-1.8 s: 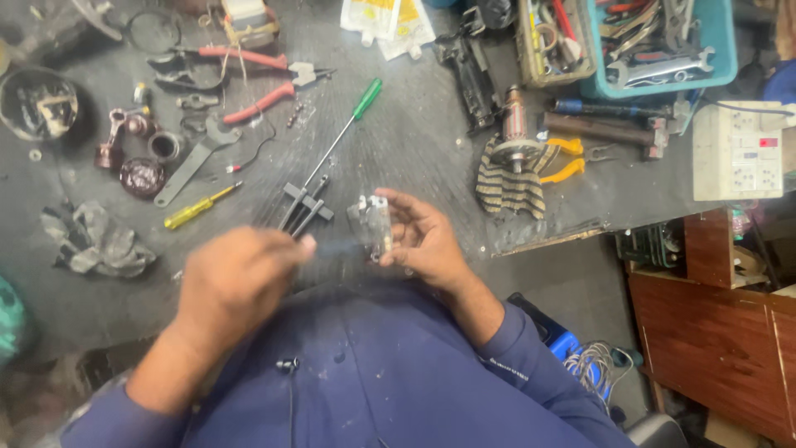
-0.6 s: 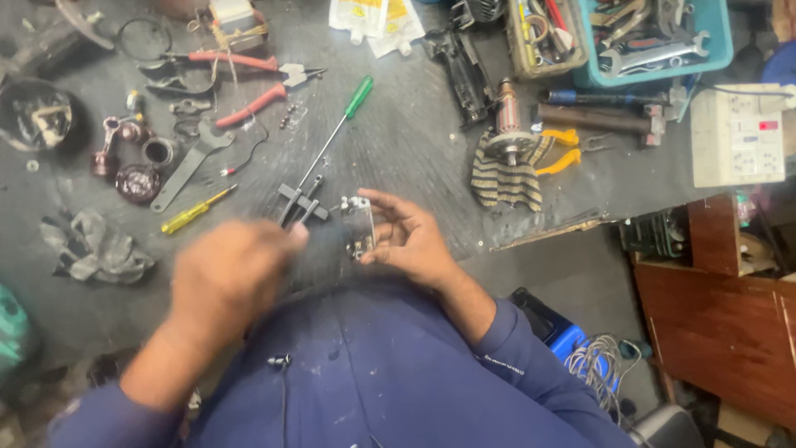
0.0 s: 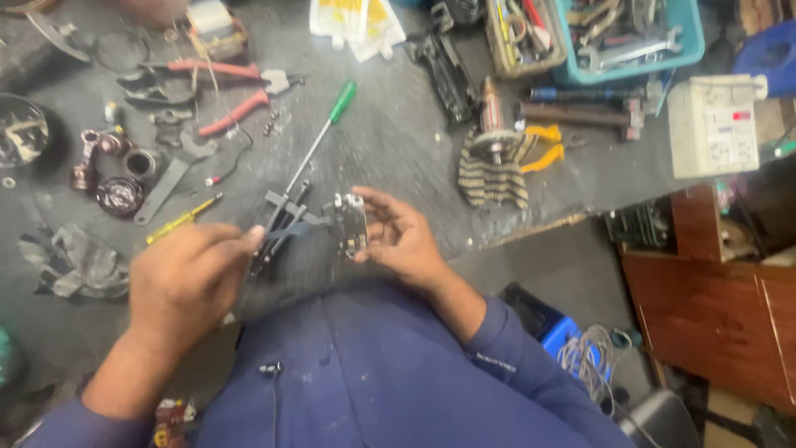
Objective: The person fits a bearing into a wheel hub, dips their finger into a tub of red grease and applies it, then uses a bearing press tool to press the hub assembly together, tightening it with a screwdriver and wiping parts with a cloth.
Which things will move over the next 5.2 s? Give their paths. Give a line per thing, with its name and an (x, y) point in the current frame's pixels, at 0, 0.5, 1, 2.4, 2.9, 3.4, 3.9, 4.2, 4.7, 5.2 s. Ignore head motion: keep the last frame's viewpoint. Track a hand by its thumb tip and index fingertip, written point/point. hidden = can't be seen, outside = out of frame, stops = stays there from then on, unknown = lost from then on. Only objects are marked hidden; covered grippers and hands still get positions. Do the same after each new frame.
small black and silver metal component: (351, 225) (352, 229) (351, 229) (344, 252) (318, 261) (295, 264) (280, 262) (260, 273) (265, 259) (332, 250)
blue-handled wire brush: (284, 233) (318, 257) (305, 231) (308, 270) (259, 281) (237, 313) (215, 302) (202, 306) (258, 267) (276, 263)
left hand: (256, 260)/(271, 250) (269, 246)/(276, 242) (286, 256)/(288, 255) (262, 269)/(275, 262) (228, 296)/(241, 287) (183, 310)/(199, 303) (175, 309)/(189, 304) (173, 305)/(182, 303) (247, 275)/(257, 253) (257, 282)/(254, 265)
right hand: (362, 252)/(355, 191) (364, 254)/(360, 192) (361, 255)/(354, 192) (354, 274)/(346, 212) (329, 289)/(326, 221) (303, 292)/(305, 224) (280, 297)/(287, 228) (270, 301)/(270, 243) (262, 297)/(279, 228) (328, 281)/(311, 220)

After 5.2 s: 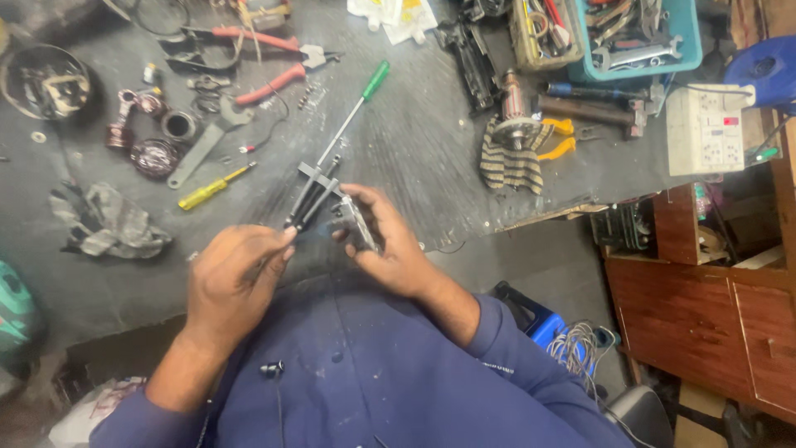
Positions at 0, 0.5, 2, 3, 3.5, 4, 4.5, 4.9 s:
small black and silver metal component: (359, 224) (377, 262) (377, 249) (384, 241) (380, 238) (367, 232) (361, 224) (370, 239)
blue-handled wire brush: (308, 233) (335, 264) (303, 228) (314, 207) (329, 241) (324, 251) (311, 224) (304, 219)
left hand: (288, 251)/(288, 233) (297, 261)/(308, 255) (278, 224)/(285, 225) (326, 230)/(329, 213) (332, 248)/(317, 250) (353, 266)/(333, 221) (341, 240)/(327, 214) (294, 225)/(280, 206)
right hand: (354, 254)/(341, 195) (358, 281)/(341, 257) (359, 258)/(345, 227) (362, 246)/(368, 191) (362, 241)/(366, 182) (357, 245)/(363, 171) (354, 248)/(355, 177) (356, 256)/(341, 202)

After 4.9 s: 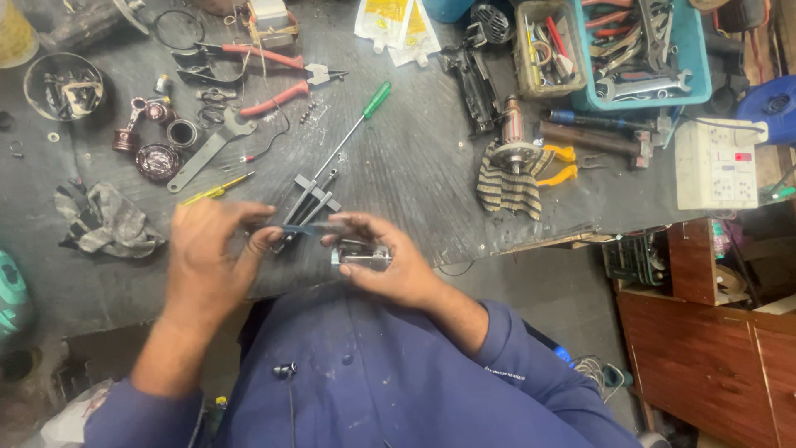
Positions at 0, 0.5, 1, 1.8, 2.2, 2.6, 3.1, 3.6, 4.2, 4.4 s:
small black and silver metal component: (361, 254) (358, 247) (354, 244) (352, 237) (358, 234) (356, 239) (368, 222) (362, 239) (373, 238) (375, 243)
blue-handled wire brush: (294, 229) (319, 241) (324, 237) (322, 234) (299, 218) (331, 235) (254, 218) (294, 205) (296, 213) (306, 241)
left hand: (283, 235)/(270, 215) (306, 237)/(286, 236) (304, 227)/(282, 227) (301, 225)/(279, 226) (308, 219)/(285, 218) (314, 225)/(288, 228) (278, 201)/(287, 199) (335, 237)/(336, 221) (293, 229)/(301, 207) (292, 243)/(292, 223)
right hand: (345, 270)/(334, 215) (339, 262)/(329, 230) (336, 260)/(326, 219) (336, 251)/(326, 214) (341, 248)/(331, 210) (340, 251)/(329, 214) (363, 232)/(357, 180) (360, 253)/(360, 195) stops

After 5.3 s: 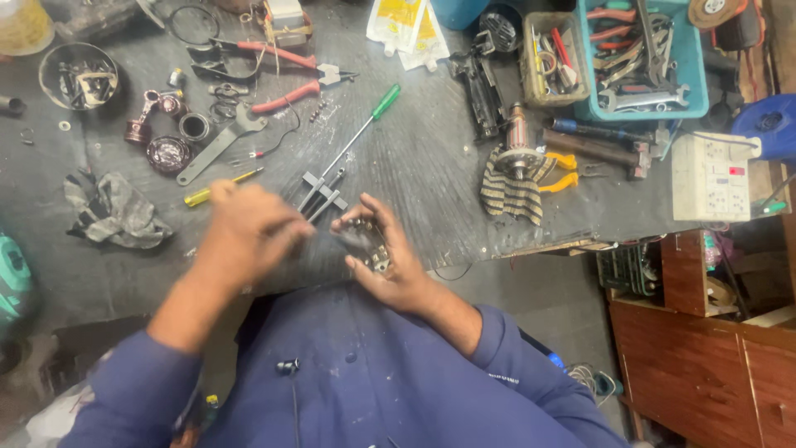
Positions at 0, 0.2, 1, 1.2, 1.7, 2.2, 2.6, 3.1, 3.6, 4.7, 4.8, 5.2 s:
small black and silver metal component: (366, 246) (362, 245) (312, 243) (297, 257) (281, 306) (289, 320) (282, 308) (332, 263) (371, 218) (336, 203) (333, 201) (332, 197)
blue-handled wire brush: (323, 234) (321, 230) (9, 205) outside (59, 225) stops
grey and black striped cloth: (114, 212) (114, 212) (114, 212) (114, 212) (117, 196) (167, 301) (260, 286) (241, 218) (250, 203) (336, 248) (325, 239) (310, 217)
left hand: (315, 238)/(306, 232) (323, 241)/(310, 233) (13, 243)/(1, 216) (77, 240)/(60, 204) (94, 204)/(90, 191) (162, 273)/(195, 251) (253, 297)/(268, 236) (198, 212)/(209, 182) (242, 169)/(293, 149) (350, 250)/(353, 217) (341, 243)/(345, 220) (310, 213)/(306, 185)
right hand: (351, 262)/(363, 195) (352, 263)/(362, 196) (299, 257)/(319, 189) (284, 271)/(307, 202) (263, 318)/(308, 254) (268, 325)/(323, 270) (276, 300)/(309, 273) (313, 270)/(366, 224) (352, 232)/(402, 169) (335, 268)/(343, 177) (325, 272)/(342, 176) (372, 220)/(347, 218)

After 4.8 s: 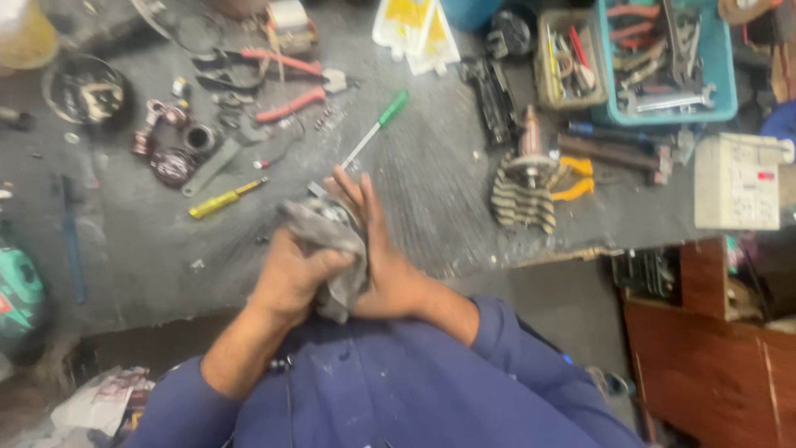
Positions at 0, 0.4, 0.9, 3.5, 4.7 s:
grey and black striped cloth: (331, 253) (316, 229) (313, 223) hidden (337, 250)
left hand: (347, 255)/(351, 231) (316, 227)/(311, 197) (321, 226)/(330, 216) unknown
right hand: (330, 287)/(347, 192) (379, 230)/(353, 227) (372, 215)/(359, 197) (337, 240)/(335, 211) (379, 259)/(373, 262)

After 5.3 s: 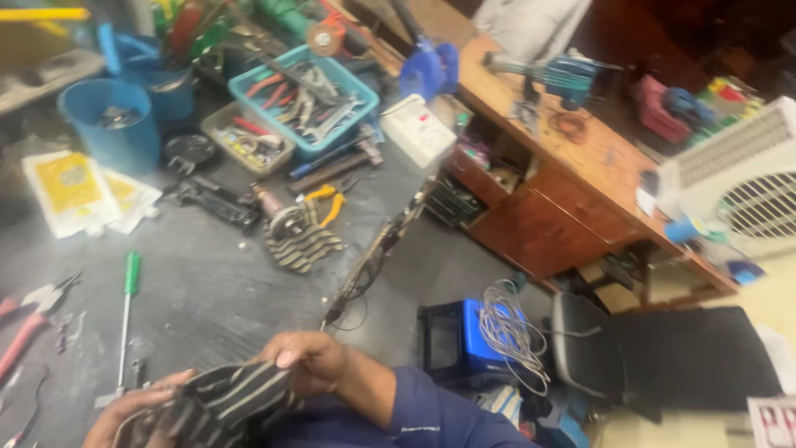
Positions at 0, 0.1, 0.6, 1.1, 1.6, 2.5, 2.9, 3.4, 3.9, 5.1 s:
small black and silver metal component: hidden hidden hidden hidden hidden hidden hidden (194, 377) (189, 362) hidden
grey and black striped cloth: (218, 404) (210, 407) (220, 422) outside outside outside outside (199, 403) (210, 381) (184, 394)
left hand: (183, 384)/(181, 339) (182, 395)/(197, 351) (228, 411)/(233, 365) (204, 445)/(195, 425) outside/(193, 436) outside/(167, 424) outside/(199, 427) (156, 418)/(169, 400) (184, 399)/(188, 382) (124, 407)/(136, 397)
right hand: (272, 363)/(241, 378) (267, 373)/(236, 387) (207, 447)/(188, 418) outside outside outside (229, 432)/(222, 426) (220, 398)/(221, 395) (231, 331)/(211, 348) (206, 382)/(188, 377)

